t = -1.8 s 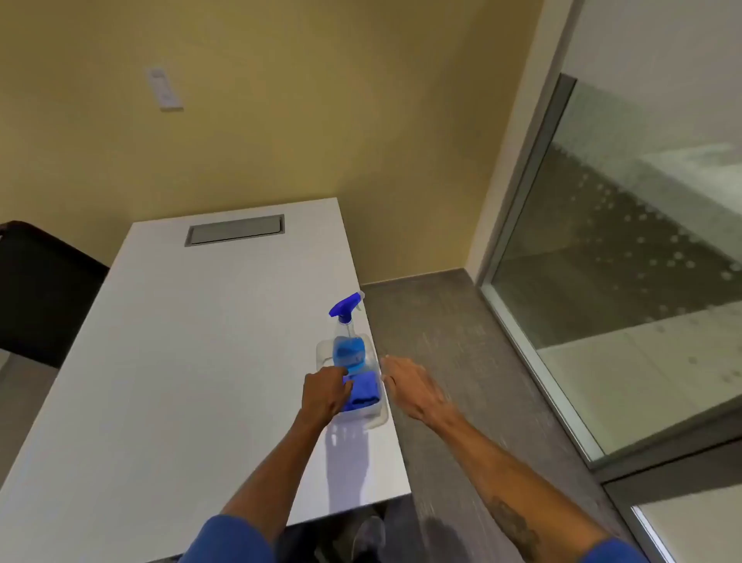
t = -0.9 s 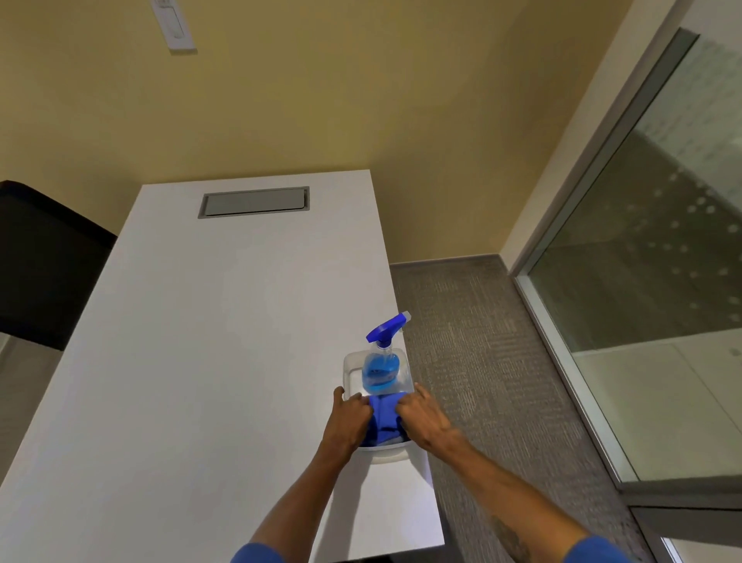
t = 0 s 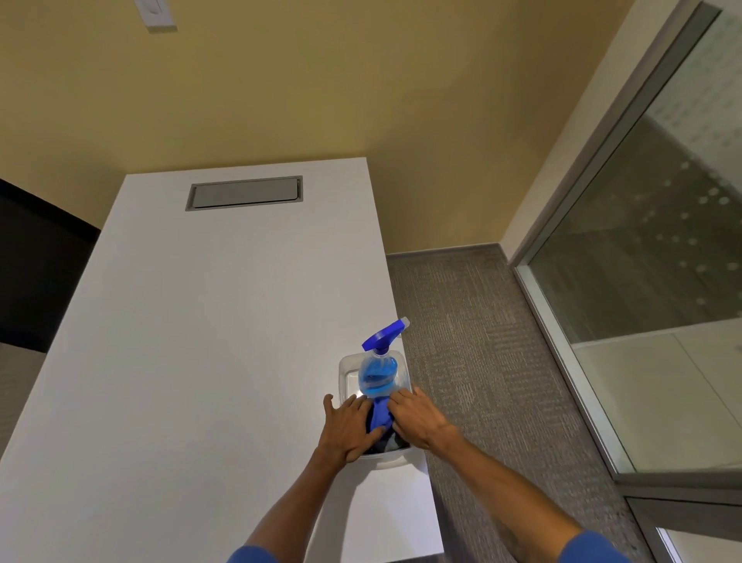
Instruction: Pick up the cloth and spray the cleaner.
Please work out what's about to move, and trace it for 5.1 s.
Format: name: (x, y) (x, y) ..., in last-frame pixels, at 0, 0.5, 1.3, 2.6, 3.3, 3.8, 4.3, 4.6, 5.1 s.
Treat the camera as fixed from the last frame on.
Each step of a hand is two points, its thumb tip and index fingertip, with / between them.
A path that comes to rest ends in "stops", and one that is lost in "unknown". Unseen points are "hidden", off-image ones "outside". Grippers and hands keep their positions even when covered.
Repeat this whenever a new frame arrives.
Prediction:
blue microfiber cloth: (381, 423) (386, 421) (385, 426) (458, 496) (320, 452) (299, 409) (305, 380) (348, 366) (399, 373)
spray bottle of blue cleaner: (379, 364) (379, 364) (379, 364) (379, 364) (379, 364) (380, 372) (410, 403) (448, 445) (470, 530)
left hand: (386, 422)/(372, 406) (365, 412)/(367, 407) (352, 406)/(363, 400) (441, 489)/(448, 432) (282, 420)/(318, 416) (249, 373)/(292, 370) (245, 337)/(296, 336) (290, 323)/(340, 327) (347, 337)/(395, 333)
right hand: (398, 414)/(396, 407) (403, 402)/(404, 402) (418, 406)/(406, 389) (495, 400)/(490, 391) (367, 377)/(408, 338) (368, 351)/(395, 336) (405, 369)/(412, 357) (440, 414)/(432, 397) (429, 453)/(421, 458)

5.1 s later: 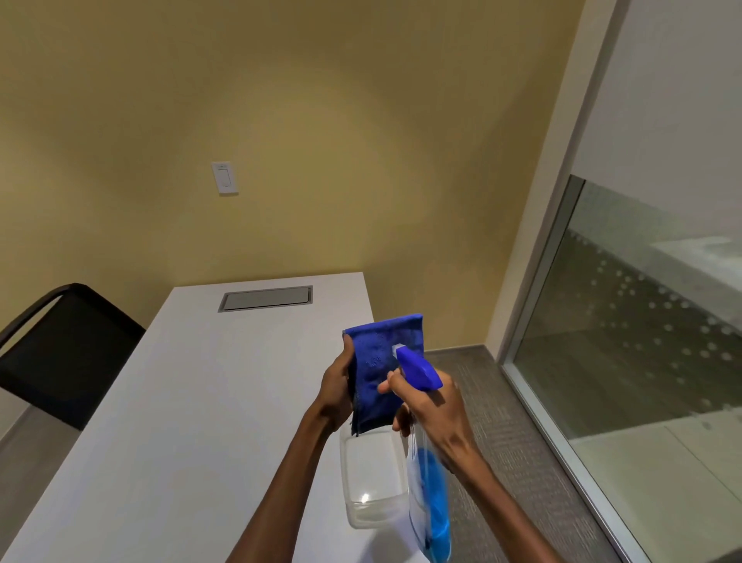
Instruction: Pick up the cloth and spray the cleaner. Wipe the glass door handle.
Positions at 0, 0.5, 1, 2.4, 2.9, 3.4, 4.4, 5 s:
blue microfiber cloth: (380, 371) (384, 379) (388, 379) (363, 371) (318, 356) (333, 343) (431, 353) (677, 466)
spray bottle of blue cleaner: (428, 464) (447, 497) (475, 501) (429, 436) (374, 408) (368, 404) (382, 426) (382, 426)
left hand: (348, 344)/(378, 349) (345, 346)/(380, 355) (348, 349)/(378, 355) (322, 343)/(351, 347) (280, 330)/(309, 335) (297, 318)/(325, 324) (397, 313)/(428, 326) (629, 372)/(673, 405)
right hand: (391, 378)/(389, 388) (405, 391)/(403, 408) (431, 388)/(429, 409) (403, 382)/(415, 386) (366, 393)/(379, 384) (367, 395)/(375, 382) (496, 364)/(482, 346) outside/(719, 439)

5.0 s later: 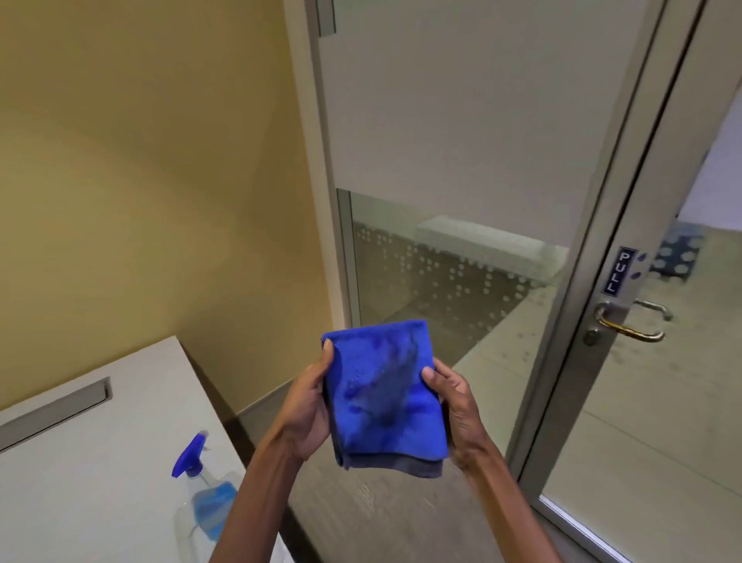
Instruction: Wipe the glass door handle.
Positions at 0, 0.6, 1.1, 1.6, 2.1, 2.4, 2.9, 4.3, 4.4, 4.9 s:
blue microfiber cloth: (385, 397) (587, 438) (659, 409) (638, 332) (623, 293) (634, 290) (662, 290) (659, 266) (660, 267) (663, 281)
left hand: (338, 344)/(377, 353) (537, 360)/(590, 382) (611, 327)/(657, 350) (603, 259)/(623, 266) (601, 230)/(615, 233) (613, 222)/(620, 220) (642, 198)/(655, 165) (648, 167)/(650, 127) stops
right hand: (418, 373)/(405, 364) (643, 424)/(579, 390) (712, 388)/(631, 363) (691, 323)/(626, 299) (671, 284)/(621, 269) (681, 285)/(631, 265) (714, 280)/(645, 267) (622, 269)/(646, 247) (626, 273)/(644, 249) (627, 294)/(632, 271)

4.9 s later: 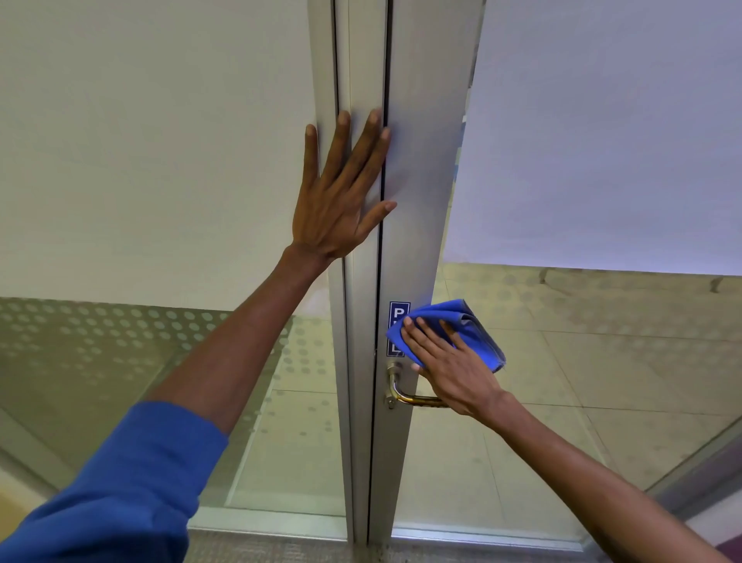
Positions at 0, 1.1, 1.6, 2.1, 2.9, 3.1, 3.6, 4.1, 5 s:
blue microfiber cloth: (446, 334) (431, 388) (430, 386) (437, 385) (437, 394) (430, 393) (437, 391) (451, 398) (413, 389)
right hand: (418, 363)/(411, 327) (402, 398)/(386, 378) (403, 417)/(386, 404) (435, 417)/(414, 412) (405, 413)/(390, 395) (391, 404)/(384, 384) (415, 420)/(395, 403) (445, 416)/(419, 404) (379, 378)/(399, 365)

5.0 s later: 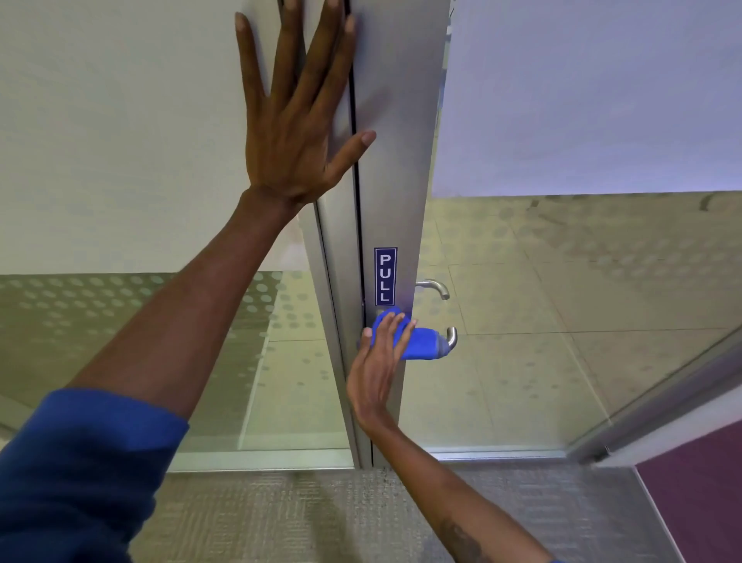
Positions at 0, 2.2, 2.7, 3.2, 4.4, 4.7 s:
blue microfiber cloth: (406, 338) (433, 338) (410, 356) (385, 375) (409, 356) (425, 352)
right hand: (369, 330)/(390, 315) (429, 336)/(447, 317) unknown

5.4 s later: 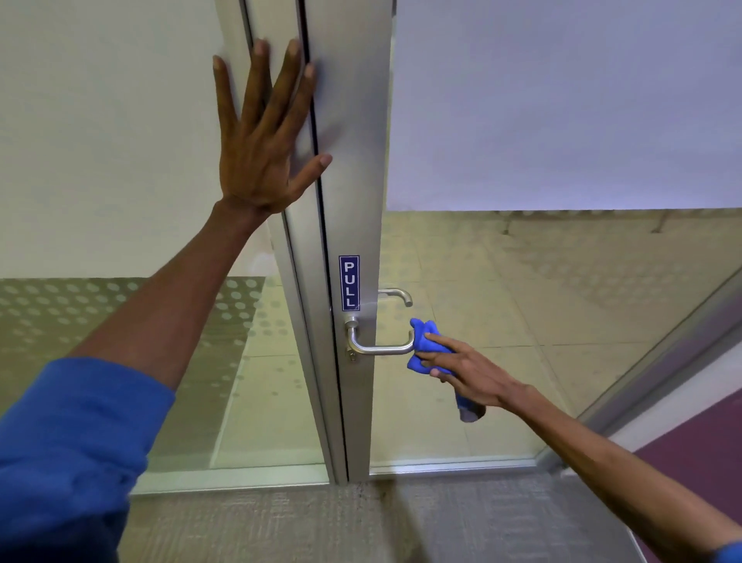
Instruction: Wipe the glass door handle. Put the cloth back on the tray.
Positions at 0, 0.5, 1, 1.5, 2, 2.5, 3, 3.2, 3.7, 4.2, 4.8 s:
blue microfiber cloth: (439, 360) (429, 383) (446, 404) (455, 438) (410, 498) outside outside outside outside outside outside
left hand: (327, 148)/(300, 67) (333, 153)/(303, 67) (368, 296)/(343, 258) (402, 412)/(421, 413) (369, 463)/(376, 442) outside/(351, 511) outside outside outside outside outside
right hand: (434, 366)/(421, 355) (457, 349)/(439, 338) (506, 364)/(456, 362) (514, 400)/(457, 386) (478, 516)/(441, 450) outside/(439, 527) outside outside outside outside outside

